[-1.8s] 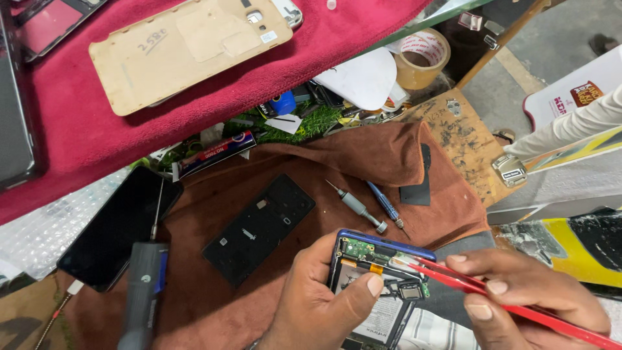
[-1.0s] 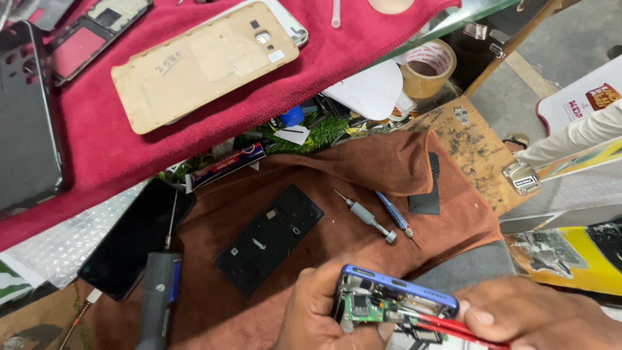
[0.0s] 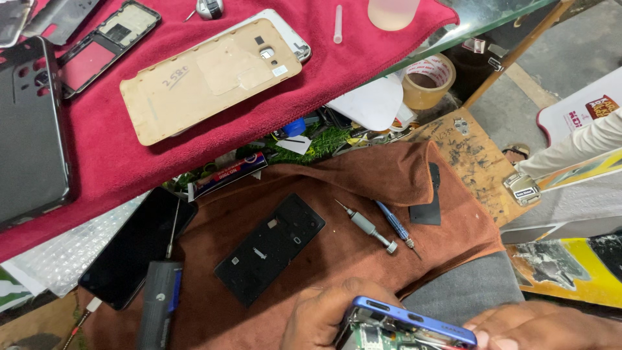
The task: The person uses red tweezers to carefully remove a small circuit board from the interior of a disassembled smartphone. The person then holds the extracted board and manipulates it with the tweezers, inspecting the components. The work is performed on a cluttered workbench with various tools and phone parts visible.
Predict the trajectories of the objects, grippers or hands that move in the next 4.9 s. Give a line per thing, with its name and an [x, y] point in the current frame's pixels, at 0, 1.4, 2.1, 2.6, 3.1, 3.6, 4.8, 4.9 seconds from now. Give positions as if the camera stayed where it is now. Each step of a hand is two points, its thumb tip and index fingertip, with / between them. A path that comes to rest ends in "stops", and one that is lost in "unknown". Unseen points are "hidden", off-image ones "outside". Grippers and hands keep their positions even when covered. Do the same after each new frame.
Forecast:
red tweezers: hidden [444, 336] [451, 338] [460, 329] [460, 331] [480, 329] [437, 329] [435, 327]
opened blue smartphone: [403, 331] [398, 325] [395, 326] [389, 322] [389, 318] [389, 319] [383, 313] [383, 314]
small green circuit board: [379, 338] [385, 330] [385, 329] [381, 321] [376, 314] [378, 316] [376, 305] [376, 305]
left hand: [380, 342]/[392, 309] [392, 336]/[389, 304] [397, 337]/[388, 303] [391, 329]/[385, 296] [385, 322]/[382, 296] [387, 322]/[383, 296] [382, 315]/[384, 286] [382, 314]/[384, 286]
right hand: outside/[493, 345] outside/[488, 334] outside outside/[497, 345] outside/[501, 343] [514, 349]/[504, 331] outside/[463, 329] outside/[459, 324]

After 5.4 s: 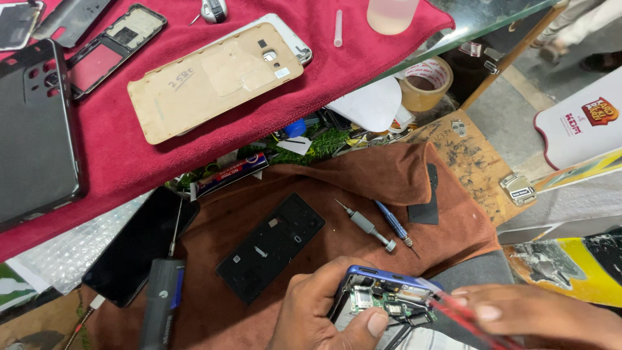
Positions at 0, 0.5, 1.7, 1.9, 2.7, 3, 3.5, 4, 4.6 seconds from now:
red tweezers: [471, 319] [452, 286] [470, 276] [464, 278] [404, 307] [393, 303] [378, 277] [373, 270] [445, 222]
opened blue smartphone: [383, 309] [376, 312] [328, 288] [330, 289] outside stops
small green circuit board: [379, 301] [377, 292] [395, 240] [389, 241] [350, 278] [345, 279] [329, 288] [325, 310] [305, 270]
left hand: [384, 309]/[383, 287] [391, 320]/[389, 277] [332, 278]/[327, 241] [334, 275]/[325, 241] [348, 291]/[350, 272] [343, 289]/[344, 269] [311, 302]/[312, 278] [311, 329]/[297, 311] [295, 283]/[307, 263]
right hand: [477, 317]/[445, 304] [402, 302]/[408, 289] [424, 255]/[419, 263] [417, 257]/[410, 259] [366, 287]/[370, 275] [358, 287]/[365, 277] [366, 267]/[370, 251] [363, 255]/[368, 245] [439, 231]/[437, 210]

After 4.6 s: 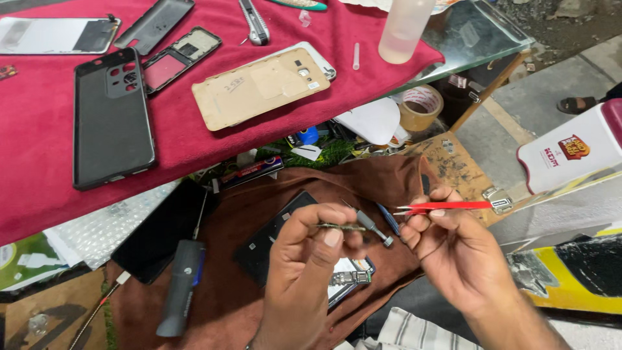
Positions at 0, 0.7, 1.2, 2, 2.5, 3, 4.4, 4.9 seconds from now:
red tweezers: [444, 206] [490, 237] [447, 319] [438, 329] [439, 327] [435, 328] [430, 318] [434, 318]
small green circuit board: [342, 227] [358, 262] [347, 273] [361, 287] [364, 282] [368, 284] [359, 267] [374, 269]
left hand: [335, 235]/[343, 223] [362, 272]/[362, 253] [355, 278]/[353, 269] [385, 292]/[374, 283] [384, 287]/[374, 280] [385, 291]/[375, 283] [372, 270]/[375, 265] [389, 275]/[390, 272]
right hand: [439, 213]/[437, 197] [483, 245]/[481, 228] [445, 307]/[455, 305] outside/[440, 326] [440, 337]/[450, 313] [453, 344]/[456, 319] outside/[447, 323] [446, 325]/[438, 301]

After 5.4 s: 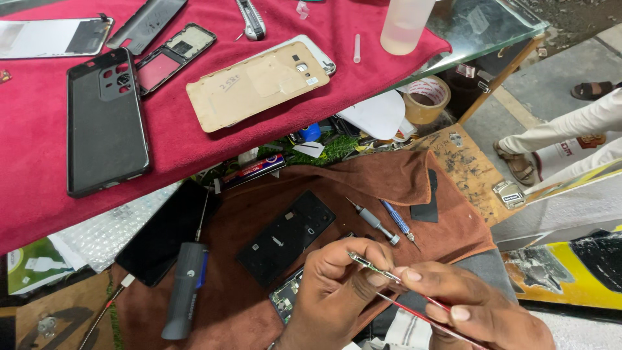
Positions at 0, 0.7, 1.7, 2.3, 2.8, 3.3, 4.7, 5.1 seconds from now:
red tweezers: [442, 316] [423, 231] [432, 275] [473, 230] [513, 246] [526, 298] [491, 278] [470, 288]
small green circuit board: [374, 267] [324, 239] [353, 230] [333, 235] [366, 262] [381, 281] [378, 263] [384, 266]
left hand: [382, 273]/[385, 271] [338, 243]/[333, 230] [349, 236]/[336, 238] [346, 247]/[344, 226] [381, 271]/[371, 258] [397, 292]/[387, 278] [383, 270]/[383, 261] [388, 274]/[388, 265]
right hand: [466, 336]/[472, 311] [417, 276]/[406, 236] [418, 270]/[452, 241] [462, 244]/[457, 228] [465, 267]/[498, 236] [476, 292]/[525, 274] [437, 279]/[437, 265] [404, 279]/[410, 267]

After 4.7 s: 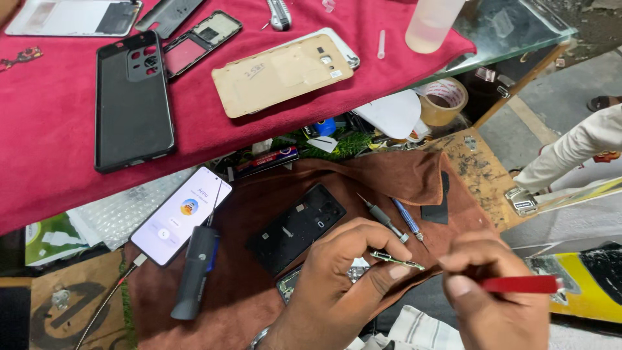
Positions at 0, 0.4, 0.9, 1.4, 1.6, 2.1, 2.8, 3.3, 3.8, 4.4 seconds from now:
red tweezers: [510, 284] [488, 292] [491, 299] [522, 303] [524, 281] [461, 317] [438, 316] [445, 319] [450, 319] [540, 313]
small green circuit board: [397, 261] [400, 264] [400, 260] [388, 253] [385, 256] [387, 264] [381, 264] [396, 271] [403, 273] [389, 255]
left hand: [401, 268]/[402, 259] [406, 272]/[406, 263] [406, 270]/[405, 259] [390, 260]/[391, 250] [388, 263]/[388, 252] [389, 267]/[392, 262] [393, 271]/[395, 265] [407, 279]/[406, 268] [407, 278]/[408, 269] [390, 263]/[394, 234]
right hand: [452, 282]/[453, 268] [419, 279]/[426, 267] [420, 279]/[431, 266] [531, 277]/[462, 269] [557, 270]/[509, 260] [480, 336]/[449, 317] [458, 335]/[461, 321] [462, 331]/[472, 326] [464, 338]/[481, 326] [518, 306]/[539, 296]

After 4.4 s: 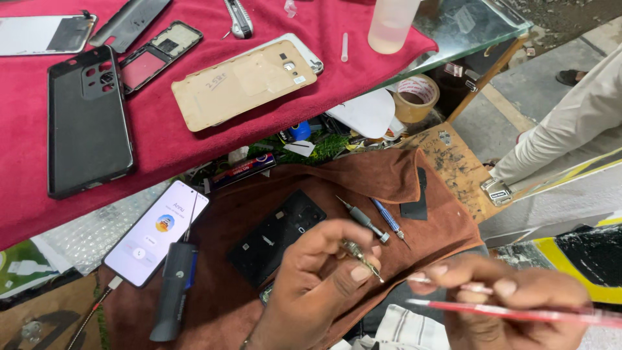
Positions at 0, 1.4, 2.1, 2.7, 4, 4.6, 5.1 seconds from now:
red tweezers: [505, 306] [471, 314] [451, 290] [436, 272] [463, 332] [453, 327] [447, 327]
small green circuit board: [363, 260] [370, 295] [396, 247] [384, 276] [408, 290] [405, 283] [422, 286]
left hand: [363, 268]/[367, 239] [377, 299]/[362, 285] [204, 251]/[193, 221] [207, 247]/[197, 229] [398, 288]/[398, 277] [403, 281]/[403, 272] [418, 293]/[411, 285]
right hand: [485, 301]/[504, 289] [515, 298]/[458, 296] [405, 245]/[390, 228] [419, 272]/[424, 245] outside/[505, 341] outside/[475, 333] [456, 349]/[463, 331]

